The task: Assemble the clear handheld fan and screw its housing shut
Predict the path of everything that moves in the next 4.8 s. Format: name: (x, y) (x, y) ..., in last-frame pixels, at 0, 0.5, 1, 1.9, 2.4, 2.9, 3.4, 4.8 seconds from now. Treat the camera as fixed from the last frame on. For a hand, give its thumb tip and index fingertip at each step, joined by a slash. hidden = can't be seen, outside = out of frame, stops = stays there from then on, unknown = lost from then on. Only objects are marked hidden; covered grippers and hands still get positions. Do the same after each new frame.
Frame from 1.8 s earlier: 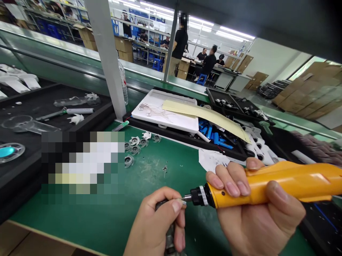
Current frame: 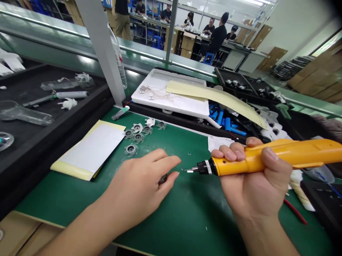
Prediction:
yellow electric screwdriver: (270, 157) (279, 158) (281, 157) (295, 156) (284, 152) (281, 152) (279, 152) outside
clear handheld fan housing: (162, 180) hidden hidden (169, 153) (165, 152) (166, 153) (165, 152) hidden
left hand: (170, 172)/(178, 169) (179, 169)/(178, 175) (183, 172)/(183, 175) (173, 151)/(171, 155) (175, 151)/(173, 152) (175, 150)/(175, 152) (175, 151)/(173, 153) (193, 166)/(193, 171)
right hand: (265, 148)/(256, 148) (271, 147)/(260, 146) (268, 145)/(259, 146) (281, 143)/(269, 144) (267, 142)/(260, 144) (263, 141)/(255, 143) (260, 143)/(254, 144) outside/(328, 150)

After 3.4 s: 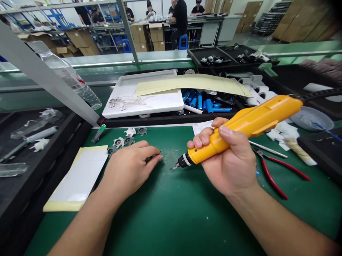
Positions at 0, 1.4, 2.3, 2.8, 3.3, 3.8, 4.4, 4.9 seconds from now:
yellow electric screwdriver: (242, 129) (302, 126) (304, 135) (305, 139) hidden hidden hidden (306, 149)
clear handheld fan housing: (149, 159) hidden hidden (157, 179) (167, 187) (168, 186) stops
left hand: (158, 155)/(158, 157) (170, 168)/(173, 172) (173, 173)/(175, 177) (173, 174)/(175, 152) (178, 181)/(183, 153) (179, 182)/(183, 159) (175, 180)/(182, 161) (179, 179)/(181, 163)
right hand: (221, 125)/(220, 127) (300, 119)/(274, 118) unknown

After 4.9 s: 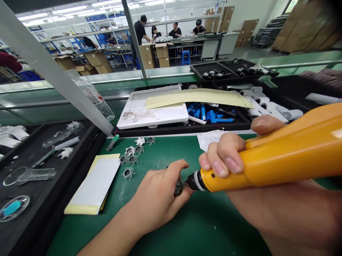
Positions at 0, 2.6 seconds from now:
yellow electric screwdriver: (278, 156) outside
clear handheld fan housing: (178, 189) (172, 215)
left hand: (186, 185)/(188, 169) (192, 224)/(181, 218)

